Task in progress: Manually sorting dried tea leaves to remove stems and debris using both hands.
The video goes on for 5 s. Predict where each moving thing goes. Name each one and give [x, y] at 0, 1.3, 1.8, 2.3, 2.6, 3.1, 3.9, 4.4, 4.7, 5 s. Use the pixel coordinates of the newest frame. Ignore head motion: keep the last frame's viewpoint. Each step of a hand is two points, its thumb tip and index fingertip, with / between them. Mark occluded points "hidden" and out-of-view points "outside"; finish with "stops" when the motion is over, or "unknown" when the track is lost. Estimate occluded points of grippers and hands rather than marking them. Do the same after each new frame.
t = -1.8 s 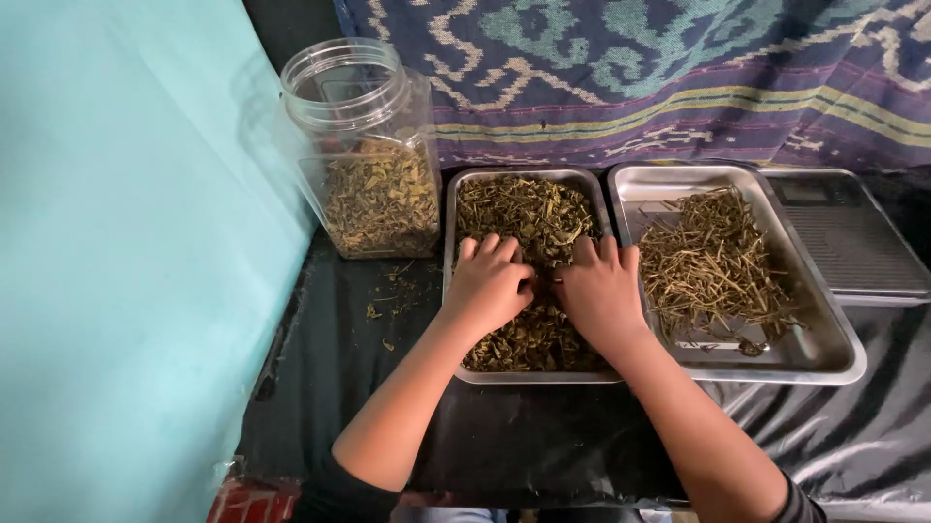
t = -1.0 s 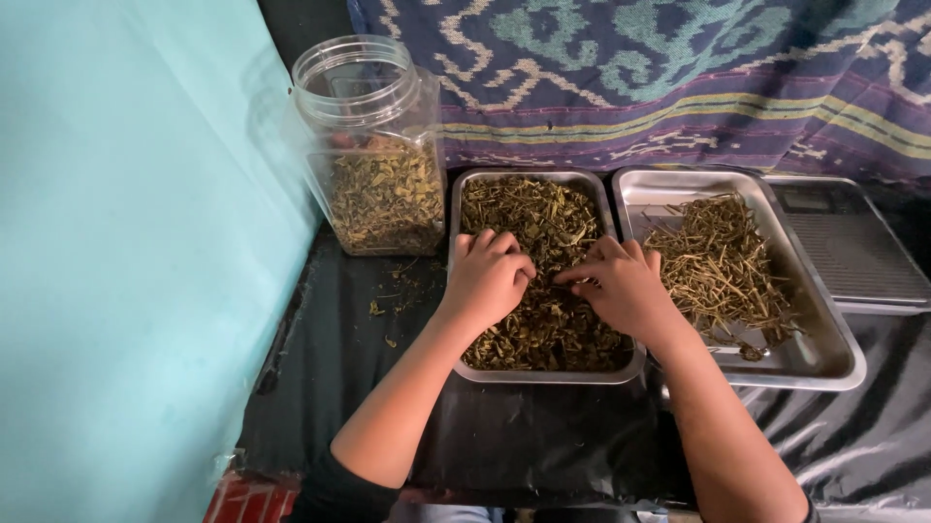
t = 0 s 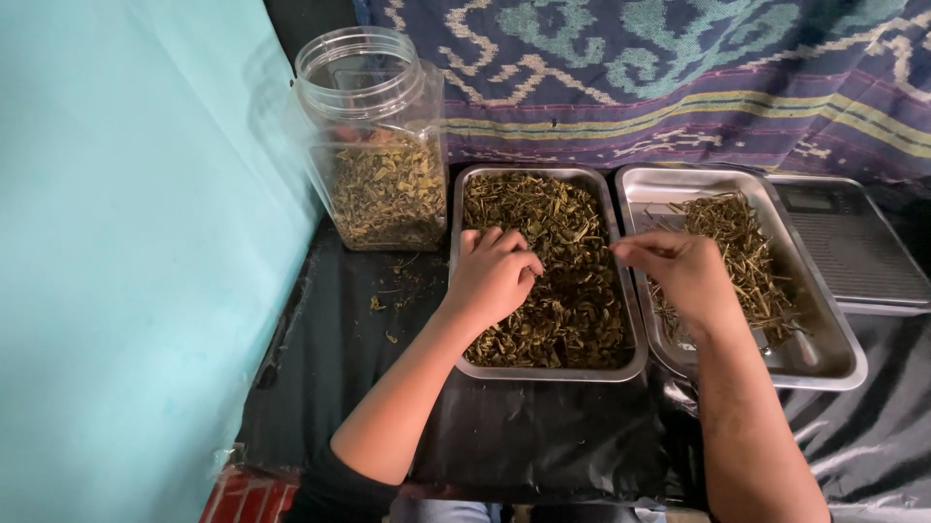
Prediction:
left hand: [524, 266]/[532, 276] [522, 282]/[543, 299] [525, 277]/[544, 292] [521, 263]/[534, 267] [537, 271]/[531, 273] [537, 277]/[530, 277] [576, 285]/[567, 268] [559, 273]/[550, 263] [526, 270]/[512, 271] [519, 285]/[501, 287]
right hand: [613, 252]/[614, 244] [600, 250]/[587, 237] [571, 292]/[574, 284] [566, 293]/[572, 286] [567, 295]/[577, 290] [586, 280]/[577, 272] [576, 276]/[578, 266] [589, 272]/[586, 267] [575, 289]/[574, 272] [555, 288]/[562, 278]

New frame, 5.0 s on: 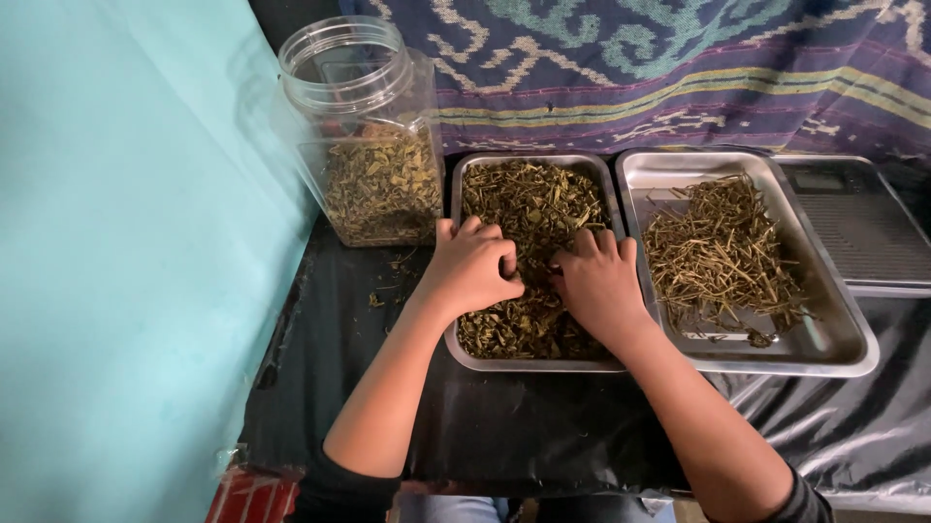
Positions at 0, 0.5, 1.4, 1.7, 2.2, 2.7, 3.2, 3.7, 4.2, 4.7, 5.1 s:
left hand: [517, 277]/[499, 279] [518, 283]/[499, 283] [539, 277]/[542, 266] [537, 277]/[540, 269] [541, 279]/[541, 272] [541, 282]/[541, 277] [543, 316]/[545, 295] [523, 252]/[528, 255] [510, 252]/[541, 261] [506, 237]/[513, 222] [508, 243]/[513, 231]
right hand: [555, 279]/[562, 268] [545, 281]/[551, 272] [571, 255]/[569, 264] [621, 245]/[620, 244] [590, 323]/[589, 311] [583, 314]/[587, 311] [578, 269]/[576, 256] [602, 285]/[603, 277] [632, 251]/[612, 241] [625, 251]/[615, 236] [579, 239]/[576, 212]

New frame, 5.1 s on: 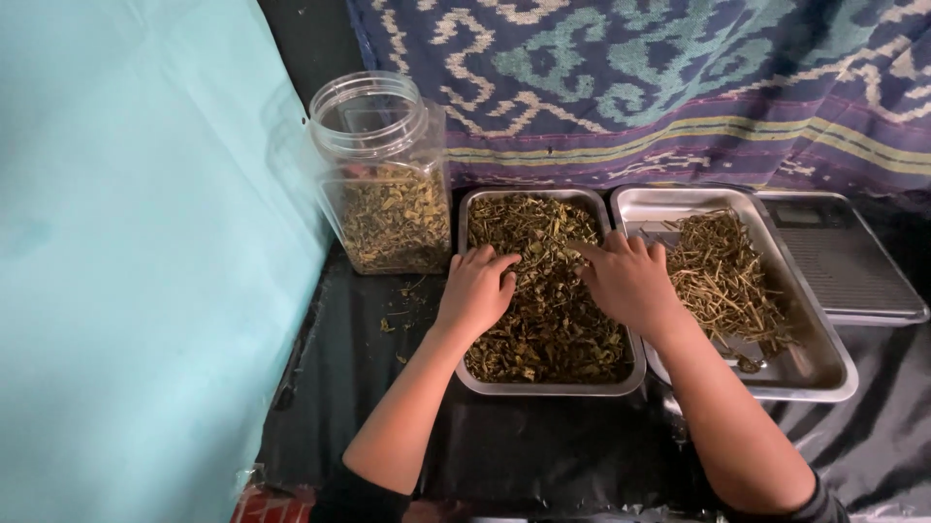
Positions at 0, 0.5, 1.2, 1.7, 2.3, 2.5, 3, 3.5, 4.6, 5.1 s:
thin dried tea stem: hidden hidden hidden [530, 250] [550, 260] [612, 241] hidden hidden hidden hidden
left hand: [512, 272]/[516, 261] [515, 273]/[516, 264] [515, 278]/[514, 272] [513, 273]/[518, 265] [542, 256]/[541, 253] [522, 247]/[523, 245] [534, 262]/[532, 264] [535, 265]/[529, 267] [526, 254]/[535, 243] [552, 256]/[547, 247]
right hand: [578, 270]/[575, 244] [534, 256]/[544, 245] [526, 233]/[529, 231] [545, 245]/[536, 253] [561, 260]/[561, 262] [626, 256]/[625, 248] [631, 250]/[634, 209] [604, 245]/[597, 224] [699, 268]/[698, 265] [578, 277]/[578, 254]

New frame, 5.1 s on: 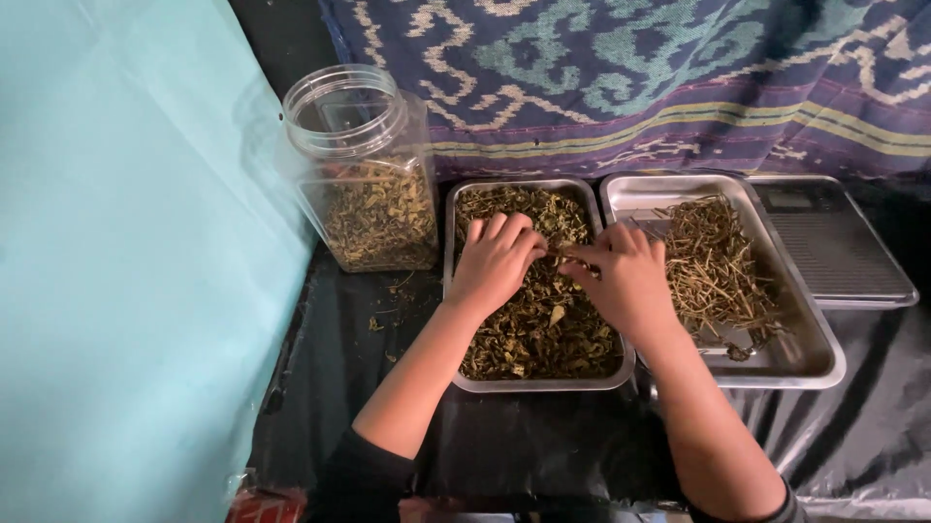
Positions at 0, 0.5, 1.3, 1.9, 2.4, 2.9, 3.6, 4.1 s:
thin dried tea stem: [553, 253] [662, 243] hidden hidden hidden hidden hidden hidden
left hand: [539, 250]/[534, 242] [539, 248]/[536, 241] [540, 257]/[536, 251] [550, 254]/[541, 253] [525, 265]/[539, 266] [540, 252]/[538, 241] [549, 265]/[535, 268] [551, 270]/[548, 269]
right hand: [565, 272]/[566, 248] [671, 246]/[676, 243] [611, 257]/[616, 232] [591, 252]/[588, 240] [588, 266]/[582, 254] [588, 258]/[585, 253] [583, 260]/[580, 253] [568, 272]/[563, 269]

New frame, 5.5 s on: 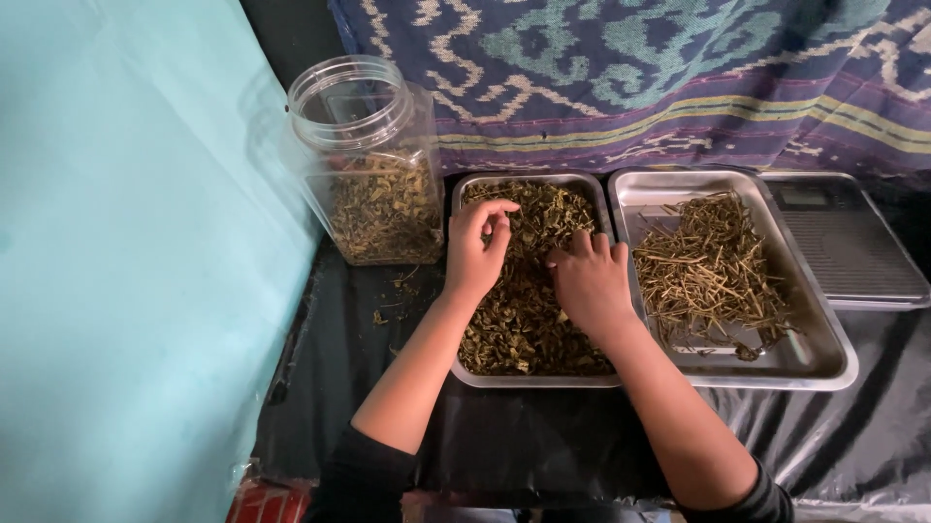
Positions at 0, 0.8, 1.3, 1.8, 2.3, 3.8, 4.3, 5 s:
left hand: [506, 218]/[518, 210] [525, 235]/[535, 231] [536, 246]/[530, 242] [556, 245]/[550, 243] [489, 236]/[497, 227] [521, 232]/[520, 224] [522, 240]/[521, 239] [561, 257]/[546, 251]
right hand: [553, 269]/[557, 266] [547, 281]/[555, 274] [551, 277]/[555, 271] [550, 254]/[558, 254] [697, 240]/[730, 202] [646, 242]/[644, 232] [643, 243]/[641, 231] [593, 257]/[586, 243]

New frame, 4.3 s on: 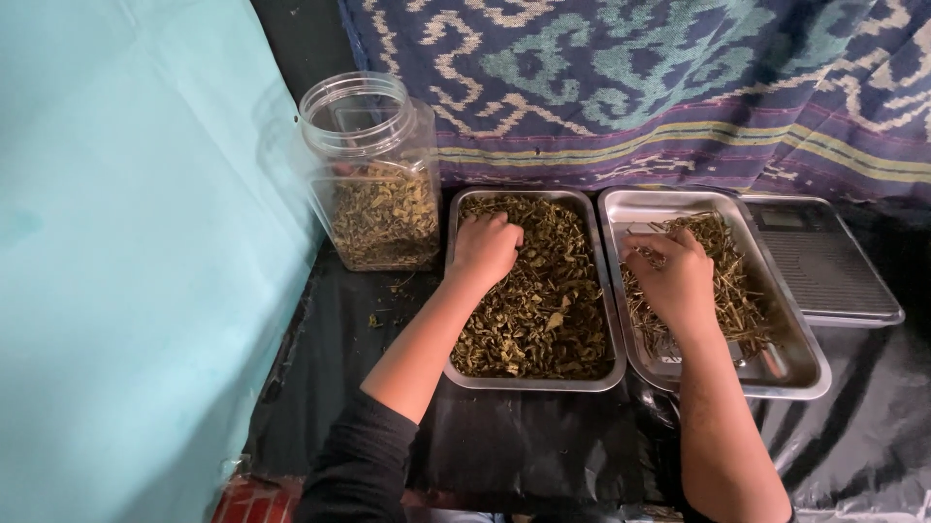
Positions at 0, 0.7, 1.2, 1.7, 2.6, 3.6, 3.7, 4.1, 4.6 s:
thin dried tea stem: hidden hidden hidden hidden hidden hidden hidden [526, 264] [555, 270]
left hand: [515, 250]/[515, 250] [552, 264]/[538, 259] [560, 272]/[551, 276] [518, 247]/[516, 241] [564, 274]/[556, 274] [522, 265]/[527, 246] [523, 268]/[523, 255] [524, 258]/[516, 260] [546, 261]/[538, 261]
right hand: [629, 255]/[627, 244] [582, 265]/[576, 252] [557, 275]/[559, 262] [649, 268]/[674, 251] [566, 278]/[562, 266] [663, 262]/[658, 234] [661, 262]/[656, 234] [650, 260]/[648, 241] [572, 280]/[575, 274]

